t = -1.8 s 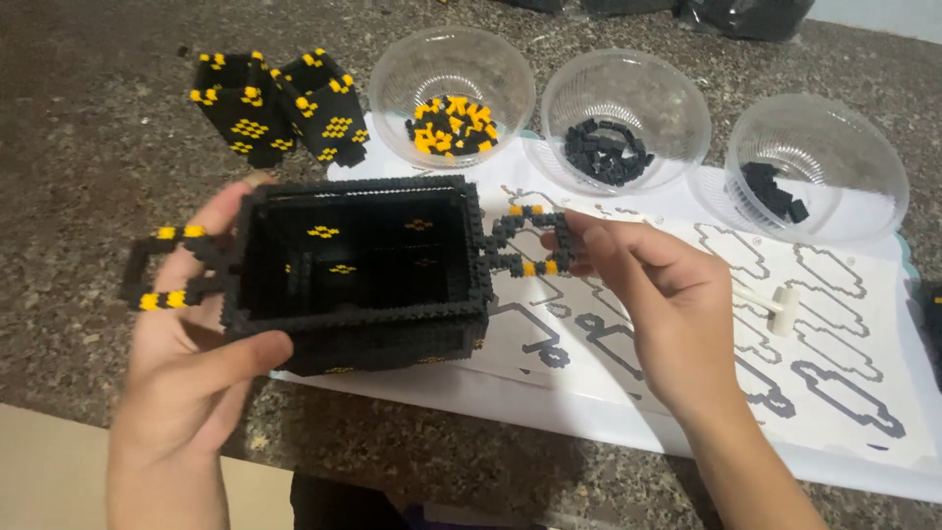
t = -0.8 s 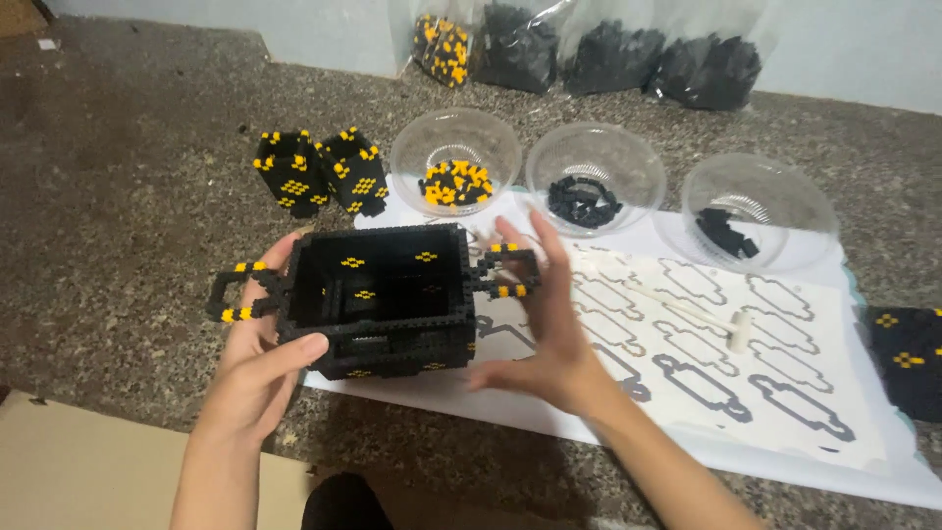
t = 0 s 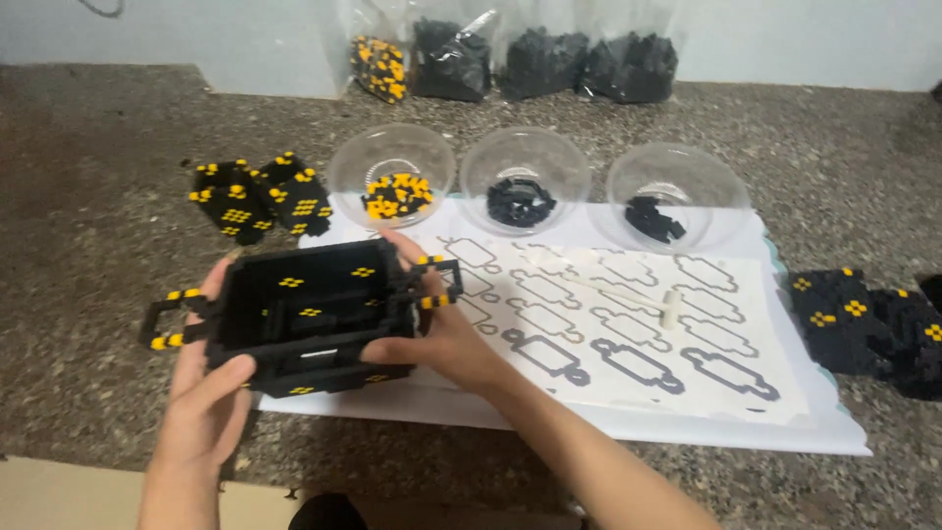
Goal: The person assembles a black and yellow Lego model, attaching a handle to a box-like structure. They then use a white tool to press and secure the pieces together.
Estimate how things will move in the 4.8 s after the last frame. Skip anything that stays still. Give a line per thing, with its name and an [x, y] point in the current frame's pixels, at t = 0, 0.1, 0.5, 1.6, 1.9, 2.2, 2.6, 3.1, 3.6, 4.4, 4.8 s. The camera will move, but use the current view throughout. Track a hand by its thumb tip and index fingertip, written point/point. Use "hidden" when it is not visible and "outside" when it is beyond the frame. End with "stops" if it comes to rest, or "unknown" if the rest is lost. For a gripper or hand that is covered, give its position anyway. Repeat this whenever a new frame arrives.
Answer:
small white plastic hammer: [649, 303] [649, 303] [649, 303] hidden hidden [236, 337] [241, 329] [319, 329] [347, 335] [341, 328] [341, 326]
left hand: [248, 358]/[229, 265] [246, 353]/[232, 264] [251, 372]/[242, 309] [679, 363]/[679, 348] [515, 476]/[569, 391] [198, 409]/[218, 334] [221, 388]/[236, 325] [287, 378]/[310, 322] [309, 388]/[333, 326] [295, 398]/[332, 325] [291, 388]/[324, 318]
right hand: [366, 349]/[380, 232] [367, 347]/[386, 227] [363, 345]/[375, 238] [348, 357]/[385, 233] [353, 350]/[376, 234] [355, 345]/[379, 236] [350, 347]/[373, 237] [339, 367]/[395, 251] [343, 376]/[388, 259] [328, 427]/[405, 292] [325, 436]/[378, 299]

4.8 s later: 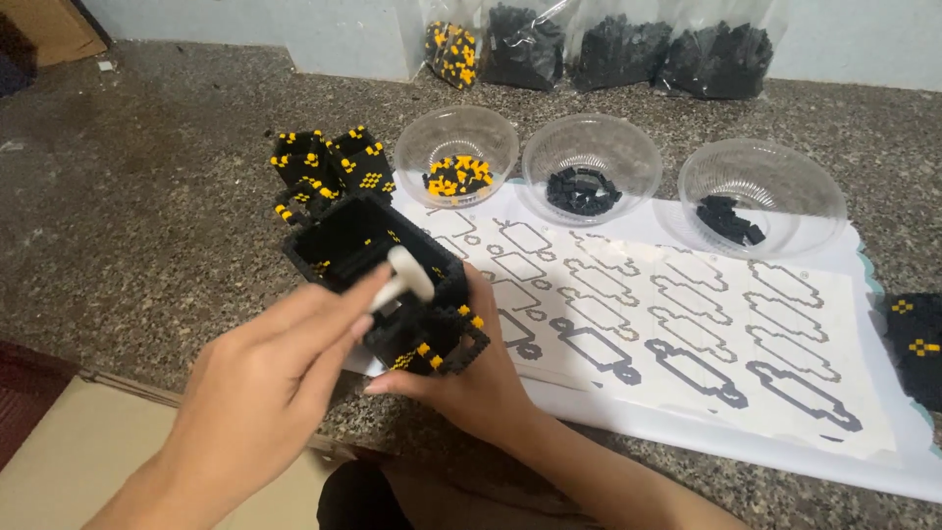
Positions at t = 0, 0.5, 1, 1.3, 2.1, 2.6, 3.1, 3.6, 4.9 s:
black brick box with yellow flowers: [377, 277] [390, 271] [451, 262] [585, 295] [610, 287] [605, 285] [604, 285] [605, 286] [593, 289]
black brick rim with two handles: [377, 259] [380, 259] [449, 243] [585, 273] [609, 252] [604, 255] [602, 255] [605, 256] [597, 258]
small white plastic hammer: [402, 281] [435, 250] [302, 238] [466, 252] [583, 185] [465, 155] [509, 254] [537, 276] [508, 252]
left hand: [350, 335]/[387, 272] [380, 294]/[421, 234] [299, 297]/[293, 254] [475, 277]/[514, 271] [571, 199]/[591, 208] [430, 183]/[441, 216] [457, 271]/[481, 285] [487, 310]/[512, 280] [454, 289]/[493, 246]
right hand: [376, 387]/[436, 265] [383, 390]/[450, 262] [429, 367]/[528, 262] [483, 353]/[598, 313] [511, 361]/[693, 361] [529, 340]/[707, 309] [527, 344]/[704, 318] [524, 345]/[710, 312] [558, 341]/[683, 297]

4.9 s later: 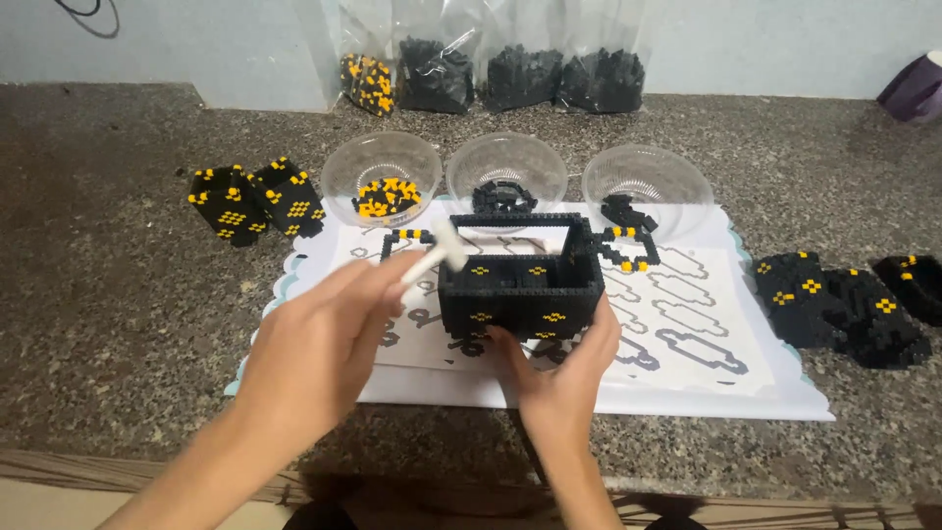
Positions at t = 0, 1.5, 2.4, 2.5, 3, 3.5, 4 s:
small white plastic hammer: [439, 255] [520, 269] [547, 278] [567, 263] [580, 270] [584, 278] [588, 281]
left hand: [393, 294]/[424, 251] [463, 303]/[496, 271] [493, 322]/[523, 277] [508, 300]/[543, 261] [525, 304]/[556, 262] [521, 312]/[555, 298] [527, 317]/[561, 276]
right hand: [496, 333]/[594, 279] [496, 331]/[572, 279] [505, 331]/[571, 280] [509, 330]/[567, 279] [504, 320]/[550, 270] [515, 313]/[575, 255] [527, 332]/[617, 284]

